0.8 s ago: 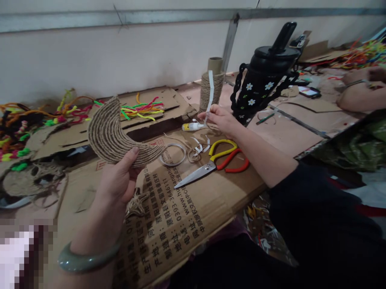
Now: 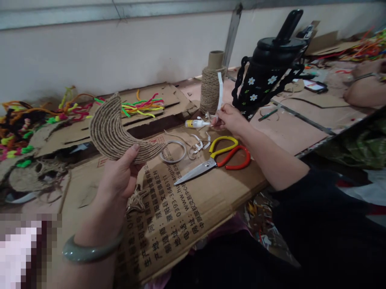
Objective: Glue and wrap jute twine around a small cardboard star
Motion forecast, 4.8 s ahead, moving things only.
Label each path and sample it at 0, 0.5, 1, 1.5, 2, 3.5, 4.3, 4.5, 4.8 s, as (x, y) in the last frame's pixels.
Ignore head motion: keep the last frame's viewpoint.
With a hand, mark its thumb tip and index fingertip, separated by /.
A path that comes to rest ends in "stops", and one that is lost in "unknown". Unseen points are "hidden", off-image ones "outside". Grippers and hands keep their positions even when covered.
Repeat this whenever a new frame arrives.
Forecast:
twine-covered cardboard crescent moon: (113, 139) (113, 138) (115, 138) (115, 140) (115, 140) (139, 148) (146, 152) (148, 155) (150, 161)
white paper strip: (221, 91) (220, 90) (228, 97) (216, 120) (215, 123) stops
left hand: (141, 145)/(137, 142) (141, 145)/(137, 142) (141, 145)/(140, 143) (142, 146)/(140, 143) (143, 145)/(139, 142) (141, 145)/(135, 138) (147, 148)/(145, 136) (150, 150)/(149, 138) (151, 150)/(154, 141)
right hand: (215, 111)/(216, 114) (215, 110)/(216, 114) (223, 114)/(224, 116) (228, 117)/(221, 114) (166, 141)/(167, 144) (170, 147)/(157, 124) (176, 136)/(167, 112) (177, 136)/(166, 114) (179, 132)/(170, 128)

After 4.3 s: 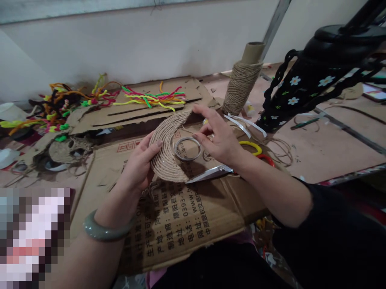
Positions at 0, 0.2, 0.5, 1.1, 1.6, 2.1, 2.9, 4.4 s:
twine-covered cardboard crescent moon: (163, 146) (164, 149) (165, 156) (162, 138) (158, 146) (172, 156) (174, 155) hidden
left hand: (164, 142)/(164, 129) (167, 145)/(168, 132) (168, 145)/(172, 135) (132, 134)/(140, 127) (165, 145)/(160, 142) (174, 150)/(169, 149) (189, 162)/(184, 158) unknown
right hand: (196, 134)/(191, 107) (197, 134)/(189, 110) (199, 130)/(191, 125) (200, 130)/(196, 129) (197, 134)/(195, 135) (216, 110)/(212, 84) (183, 145)/(172, 108) (156, 188)/(142, 141)

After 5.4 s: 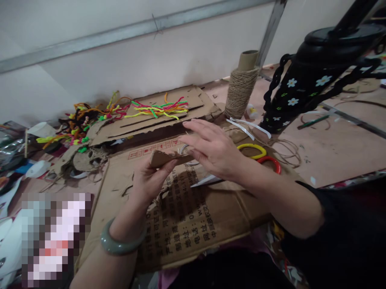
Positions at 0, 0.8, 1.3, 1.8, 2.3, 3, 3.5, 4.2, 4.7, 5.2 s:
twine-covered cardboard crescent moon: (166, 159) (161, 156) (159, 156) (161, 156) (160, 156) (160, 133) (147, 138) (146, 137) (145, 137) (150, 138)
left hand: (177, 161)/(177, 156) (173, 159)/(171, 158) (173, 158)/(170, 153) (174, 158)/(171, 159) (172, 156)/(169, 153) (169, 154)/(160, 136) (173, 154)/(172, 152) (171, 153)/(169, 148) (169, 152)/(168, 147) (172, 154)/(172, 150)
right hand: (191, 149)/(179, 140) (186, 162)/(169, 151) (187, 160)/(170, 149) (183, 164)/(167, 152) (190, 155)/(173, 142) (179, 160)/(185, 170) (184, 162)/(185, 163) (179, 167)/(171, 151) (181, 165)/(172, 151) (186, 151)/(178, 146)

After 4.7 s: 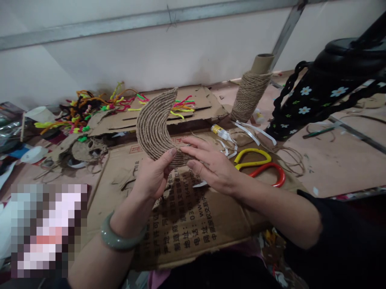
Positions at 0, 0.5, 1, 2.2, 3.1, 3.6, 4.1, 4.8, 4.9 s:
twine-covered cardboard crescent moon: (153, 132) (158, 133) (186, 144) (189, 188) (184, 191) (187, 199) (186, 192) stops
left hand: (176, 149)/(174, 144) (179, 152)/(179, 148) (194, 165)/(195, 156) (191, 159)/(187, 164) (183, 152)/(181, 155) (191, 158)/(187, 164) (188, 155)/(188, 162) (183, 155)/(184, 157) (179, 155)/(180, 155)
right hand: (188, 164)/(178, 149) (194, 150)/(185, 144) (194, 150)/(200, 158) (192, 156)/(196, 164) (199, 144)/(200, 135) (190, 158)/(187, 147) (191, 155)/(194, 160) (193, 154)/(196, 158) (194, 154)/(197, 158)

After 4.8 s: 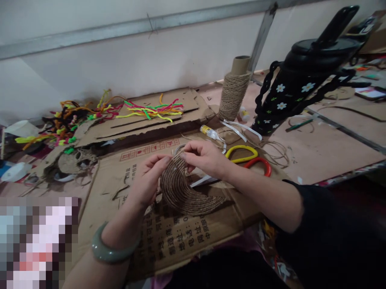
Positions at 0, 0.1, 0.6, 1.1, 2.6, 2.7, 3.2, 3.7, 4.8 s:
twine-covered cardboard crescent moon: (177, 193) (178, 193) (184, 196) (184, 196) (183, 189) (182, 188) (182, 186) (179, 193) (175, 189)
left hand: (171, 159)/(173, 161) (167, 159)/(169, 159) (171, 165)/(176, 163) (168, 163)/(171, 168) (160, 153)/(159, 158) (160, 151)/(159, 154) (159, 153)/(155, 141) (176, 160)/(175, 165) (167, 153)/(169, 152)
right hand: (181, 157)/(184, 160) (181, 157)/(185, 160) (180, 158)/(181, 162) (181, 158)/(182, 162) (183, 153)/(186, 156) (183, 151)/(186, 155) (185, 147)/(189, 152) (179, 152)/(181, 155) (183, 145)/(180, 141)

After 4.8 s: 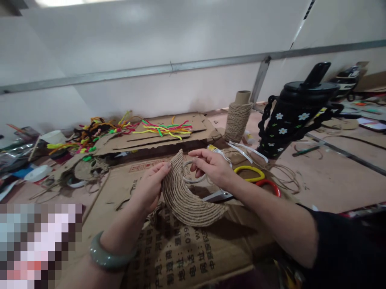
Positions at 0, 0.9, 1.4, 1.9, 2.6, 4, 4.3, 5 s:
twine-covered cardboard crescent moon: (180, 202) (171, 205) (171, 200) (163, 168) (164, 163) stops
left hand: (175, 165)/(177, 164) (170, 160)/(173, 162) (163, 158)/(165, 159) (145, 150)/(152, 150) (180, 169)/(178, 163) (175, 165)/(173, 159) (179, 167)/(179, 160) (176, 165)/(175, 160)
right hand: (191, 159)/(187, 156) (186, 168)/(182, 169) (185, 166)/(185, 174) (186, 167)/(188, 167) (186, 175)/(180, 164) (190, 159)/(193, 156) (191, 158)/(194, 159) (193, 151)/(192, 157)

